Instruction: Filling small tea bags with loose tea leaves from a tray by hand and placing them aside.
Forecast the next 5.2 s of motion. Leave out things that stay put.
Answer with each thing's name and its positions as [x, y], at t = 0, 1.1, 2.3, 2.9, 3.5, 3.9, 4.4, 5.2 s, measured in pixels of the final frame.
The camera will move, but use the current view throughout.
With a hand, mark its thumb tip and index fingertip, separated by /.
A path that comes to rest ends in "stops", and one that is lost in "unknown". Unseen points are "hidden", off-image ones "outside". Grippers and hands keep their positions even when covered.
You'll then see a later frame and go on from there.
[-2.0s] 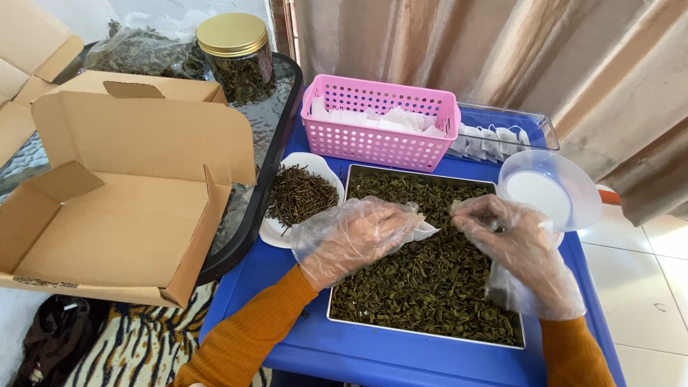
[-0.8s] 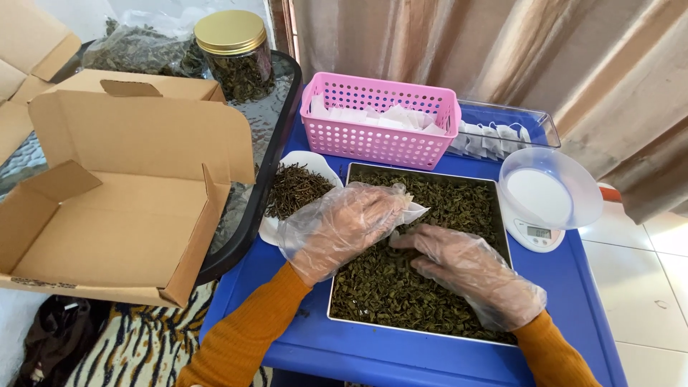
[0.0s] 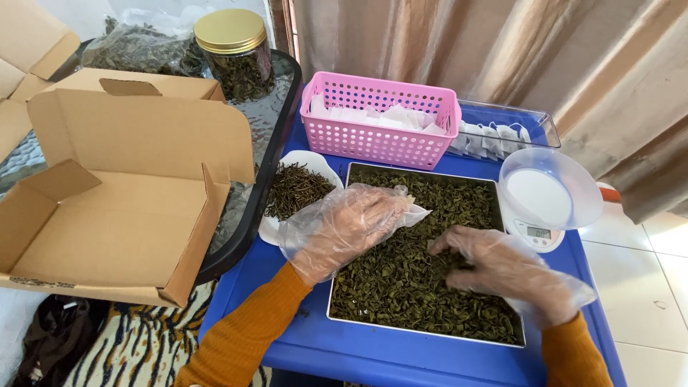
small white tea bag: [413, 215] [413, 215] [412, 217] [419, 229] [417, 232] [418, 233] [418, 230] [415, 228]
left hand: [384, 213]/[398, 193] [384, 216]/[397, 193] [383, 221]/[397, 196] [379, 218]/[411, 210] [398, 224]/[408, 219] [407, 234]/[415, 215] [409, 230]/[416, 212] [407, 225]/[408, 214]
right hand: [448, 283]/[435, 251] [428, 239]/[425, 226] [445, 224]/[446, 219] [478, 233]/[447, 209] [423, 234]/[427, 219] [427, 228]/[431, 215] [427, 229]/[429, 212] [436, 235]/[430, 225]

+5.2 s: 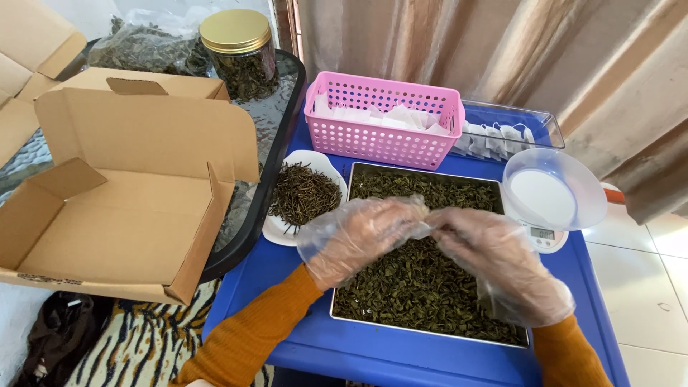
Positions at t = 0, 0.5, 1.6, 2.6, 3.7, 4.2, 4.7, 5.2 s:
left hand: [411, 225]/[412, 214] [403, 207]/[405, 199] [410, 221]/[416, 211] [405, 233]/[417, 218] [405, 213]/[408, 205] [412, 222]/[413, 211] [414, 230]/[414, 221] [416, 228]/[422, 216]
right hand: [440, 235]/[433, 225] [460, 239]/[455, 236] [461, 225]/[461, 218] [425, 238]/[432, 225] [473, 230]/[463, 220] [469, 224]/[463, 217] [427, 230]/[435, 219] [428, 240]/[433, 229]

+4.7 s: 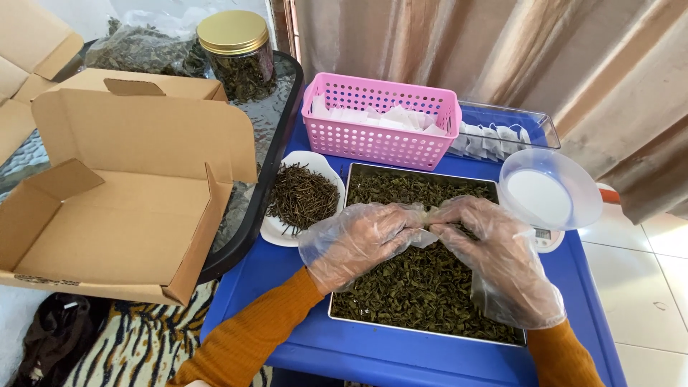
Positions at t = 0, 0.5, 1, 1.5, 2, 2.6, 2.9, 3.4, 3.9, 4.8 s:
left hand: [412, 229]/[413, 220] [414, 228]/[420, 215] [414, 231]/[425, 216] [409, 223]/[412, 214] [408, 217]/[408, 211] [411, 216]/[410, 205] [412, 217]/[410, 206] [411, 219]/[410, 209] stops
right hand: [426, 229]/[433, 218] [426, 240]/[432, 228] [420, 241]/[426, 223] [446, 232]/[436, 220] [478, 229]/[470, 227] [450, 242]/[448, 234] [441, 248]/[444, 236] [437, 248]/[444, 238] [455, 239]/[452, 235] [453, 246]/[445, 238]

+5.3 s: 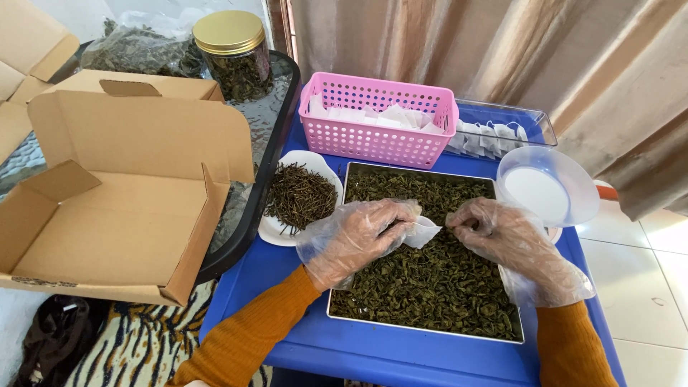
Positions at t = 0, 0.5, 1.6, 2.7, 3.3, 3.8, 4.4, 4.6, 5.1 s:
small white tea bag: [420, 231] [424, 234] [418, 228] [421, 236] [419, 236] [417, 232] [412, 214] [408, 208] [404, 208]
left hand: [416, 222]/[414, 214] [419, 227]/[416, 223] [411, 220]/[411, 212] [399, 229]/[412, 214] [411, 234]/[415, 219] [413, 225]/[414, 216] [397, 206]/[401, 198] [394, 201]/[399, 190] [389, 198]/[392, 189]
right hand: [453, 232]/[450, 218] [440, 224]/[441, 216] [433, 257]/[428, 249] [427, 231]/[427, 217] [423, 242]/[428, 231] [426, 236]/[426, 228] [441, 233]/[436, 222] [412, 239]/[410, 229] [421, 240]/[391, 217]

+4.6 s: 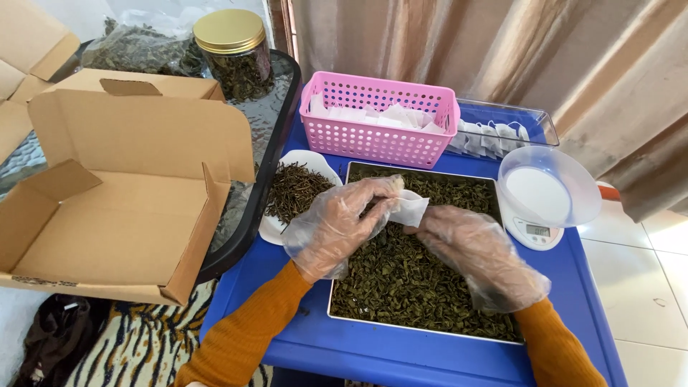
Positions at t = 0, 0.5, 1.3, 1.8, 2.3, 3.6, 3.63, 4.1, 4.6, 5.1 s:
small white tea bag: [407, 209] [403, 208] [408, 219] [408, 220] [408, 221] [414, 242] [415, 242] [413, 241] [413, 245] [417, 240]
left hand: [393, 201]/[399, 190] [388, 198]/[392, 189] [400, 208]/[402, 200] [401, 208]/[401, 199] [399, 208]/[399, 199] [411, 229]/[411, 225] [412, 226]/[413, 223] [412, 222]/[415, 219] [415, 230]/[419, 223] [412, 232]/[419, 226]
right hand: [412, 239]/[410, 229] [421, 240]/[391, 217] [430, 242]/[428, 235] [414, 261]/[419, 239] [430, 245]/[425, 239] [426, 237]/[429, 226] [425, 237]/[427, 226] [423, 235]/[428, 222] [426, 248]/[424, 231] [427, 240]/[426, 228]

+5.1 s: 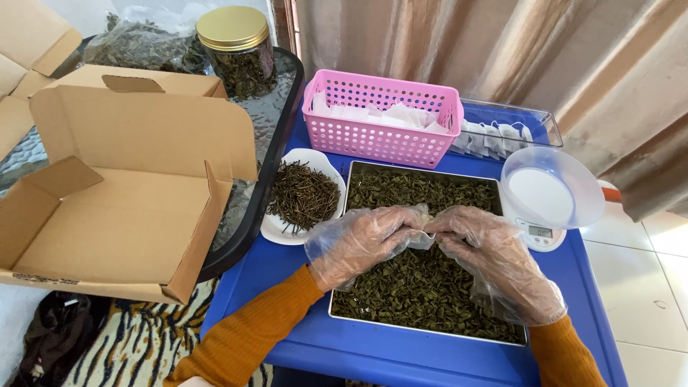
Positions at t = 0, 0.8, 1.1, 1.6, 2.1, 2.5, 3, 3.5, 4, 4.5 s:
small white tea bag: [420, 239] [421, 238] [419, 228] [413, 217] [412, 219] [424, 235] [422, 238] [420, 236] [413, 219] [411, 214]
left hand: [415, 231]/[423, 225] [412, 230]/[419, 230] [408, 221]/[410, 219] [402, 208]/[406, 198] [403, 210]/[408, 202] [416, 232]/[423, 224] [417, 226]/[420, 222] [418, 229]/[419, 224] [405, 212]/[410, 207] [399, 206]/[405, 197]
right hand: [430, 239]/[429, 227] [437, 241]/[432, 229] [449, 228]/[444, 213] [422, 255]/[425, 233] [435, 237]/[436, 230] [454, 231]/[452, 227] [432, 232]/[434, 226] [425, 238]/[430, 221] [446, 233]/[443, 222] [438, 237]/[439, 226]

